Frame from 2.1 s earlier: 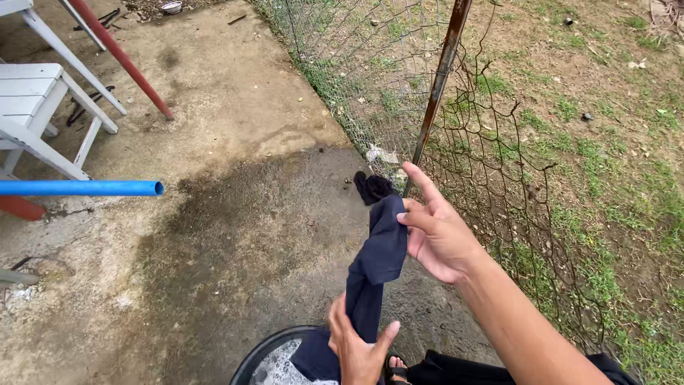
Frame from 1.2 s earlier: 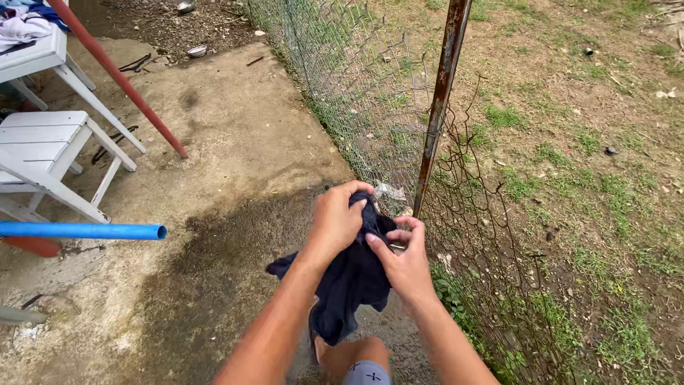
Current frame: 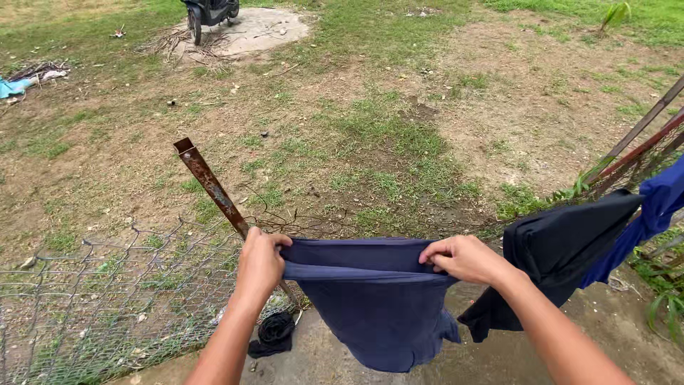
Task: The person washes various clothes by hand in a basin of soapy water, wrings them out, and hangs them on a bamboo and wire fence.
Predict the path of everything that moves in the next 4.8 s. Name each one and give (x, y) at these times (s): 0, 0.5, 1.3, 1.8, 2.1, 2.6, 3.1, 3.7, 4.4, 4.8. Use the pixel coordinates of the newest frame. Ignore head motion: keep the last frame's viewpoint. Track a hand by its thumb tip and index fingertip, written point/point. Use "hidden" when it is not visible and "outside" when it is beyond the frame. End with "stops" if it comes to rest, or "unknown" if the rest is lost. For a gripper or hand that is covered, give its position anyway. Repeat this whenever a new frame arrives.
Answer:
navy blue shirt: (374, 302) (354, 261) (385, 209) stops
white perforated laundry basket: hidden hidden outside outside outside outside outside outside (455, 315) (455, 315)
left hand: (279, 249)/(291, 241) (300, 207)/(306, 205) (356, 287)/(378, 272) outside outside outside outside outside outside (436, 370)/(426, 367)
right hand: (433, 257)/(421, 252) (416, 200)/(410, 204) (498, 304)/(492, 289) outside outside outside outside outside outside (473, 333)/(462, 329)

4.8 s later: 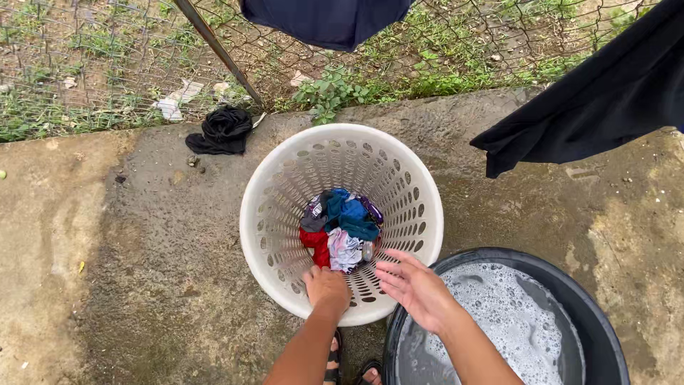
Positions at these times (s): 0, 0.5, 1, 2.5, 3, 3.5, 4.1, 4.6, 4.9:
white printed shorts with red trim: (344, 249) (347, 255) (366, 252) (474, 364) outside outside outside outside hidden
red superhero print T-shirt: (315, 244) (315, 244) (377, 269) (433, 352) stops
left hand: (341, 287)/(333, 279) (349, 267)/(332, 253) (364, 259)/(368, 256) (473, 372)/(456, 356) outside outside outside unknown
right hand: (396, 266)/(385, 254) (391, 244)/(380, 235) (392, 258)/(384, 228) outside/(504, 372) outside/(570, 380) outside outside outside unknown

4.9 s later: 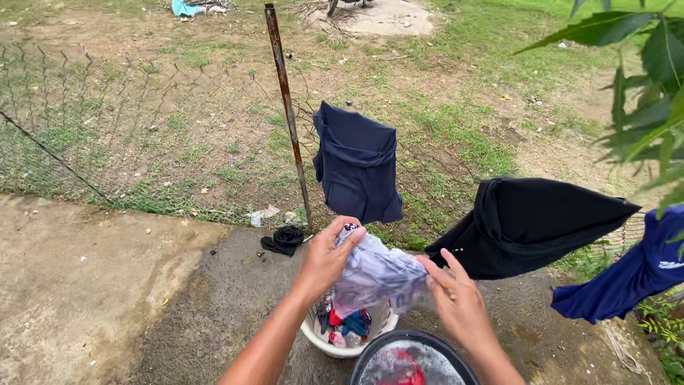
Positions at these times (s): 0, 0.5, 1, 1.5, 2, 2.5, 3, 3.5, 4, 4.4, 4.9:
white printed shorts with red trim: (374, 273) (227, 194) (233, 143) (218, 125) (238, 117) (240, 118) (257, 111) stops
left hand: (362, 229)/(361, 226) (224, 135)/(231, 133) (196, 83)/(209, 78) (184, 82)/(192, 81) (187, 74)/(201, 71) (199, 76)/(213, 80) (203, 90)/(207, 67) (193, 276)/(218, 269) (281, 340)/(297, 338) (382, 375)/(395, 369) (383, 375)/(412, 357)
right hand: (434, 281)/(424, 269) (239, 181)/(249, 181) (227, 122)/(241, 120) (213, 100)/(223, 107) (253, 91)/(261, 84) (258, 96)/(262, 91) (280, 153)/(288, 152) (228, 343)/(240, 340) outside outside outside

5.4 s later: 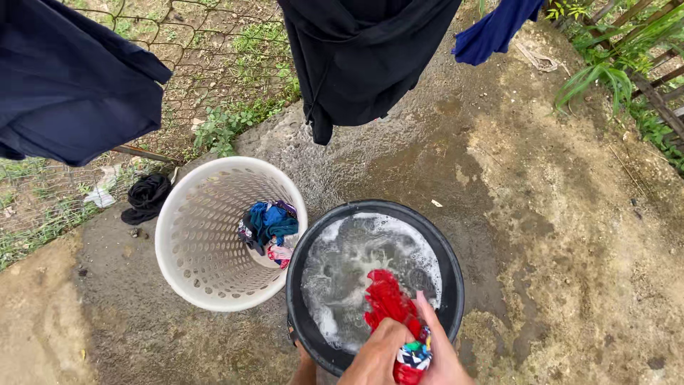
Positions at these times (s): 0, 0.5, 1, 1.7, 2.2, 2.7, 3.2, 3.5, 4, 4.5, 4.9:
red superhero print T-shirt: (395, 321) (380, 317) (402, 341) (350, 309) (88, 354) outside outside outside outside outside outside
left hand: (400, 353)/(397, 330) (341, 275)/(367, 258) (364, 286)/(388, 295) (266, 323)/(288, 326) outside outside outside outside unknown
right hand: (419, 317)/(406, 310) (408, 308)/(379, 304) (366, 352)/(382, 362) (371, 321)/(357, 329) outside outside outside outside outside outside outside

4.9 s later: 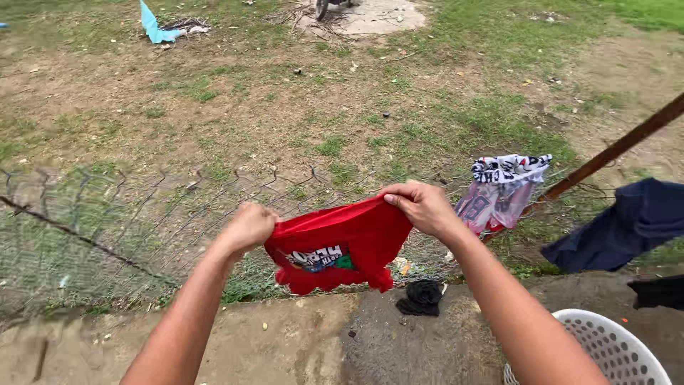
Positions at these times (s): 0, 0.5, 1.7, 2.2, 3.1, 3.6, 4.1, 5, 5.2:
red superhero print T-shirt: (337, 246) (622, 186) (533, 262) (420, 235) (329, 276) (334, 272) (331, 262) (334, 271) (327, 276)
left hand: (275, 224)/(282, 232) (564, 141)/(540, 149) (493, 177)/(483, 173) (384, 153)/(378, 150) (313, 212)/(317, 217) (314, 232)/(297, 217) (290, 255)/(302, 252) (297, 260)/(306, 259) (288, 238)/(307, 246)
right hand: (389, 199)/(384, 195) outside outside (555, 240)/(546, 214) (393, 296)/(390, 281) (361, 272)/(349, 269) (352, 247)/(346, 241) (369, 252)/(359, 252) (375, 261)/(379, 258)

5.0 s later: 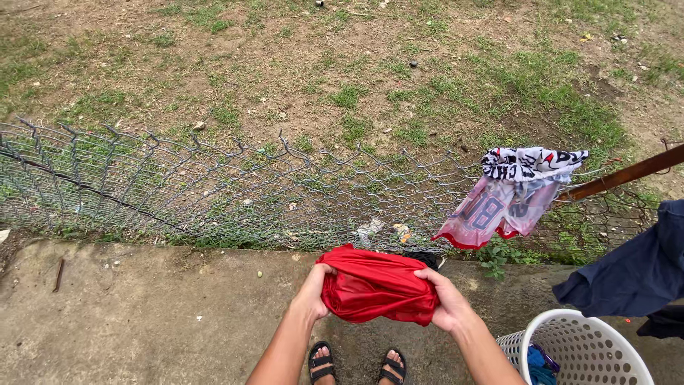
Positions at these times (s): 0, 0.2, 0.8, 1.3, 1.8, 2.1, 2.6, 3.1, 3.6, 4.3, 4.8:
red superhero print T-shirt: (376, 286) (368, 292) (360, 304) (358, 311) (361, 306) (352, 313) (353, 297) (369, 278) (351, 304) (380, 289) (392, 281)
left hand: (336, 268)/(345, 266) (332, 255)/(352, 265) (355, 282)/(359, 274) (362, 300)/(364, 299) (348, 277)/(375, 280) (367, 291)/(379, 292) (337, 320)/(348, 284) (338, 260)/(354, 276) (346, 295)/(362, 279) (377, 285)/(387, 288) (342, 242)/(337, 235)
right hand: (417, 273)/(404, 268) (419, 276)/(422, 270) (378, 275)/(371, 276) (377, 286)/(375, 260) (391, 274)/(405, 261) (381, 271)/(371, 280) (375, 283)/(365, 279) (406, 254)/(409, 238) (377, 295)/(368, 301) (389, 261)/(375, 246) (440, 262)/(433, 248)

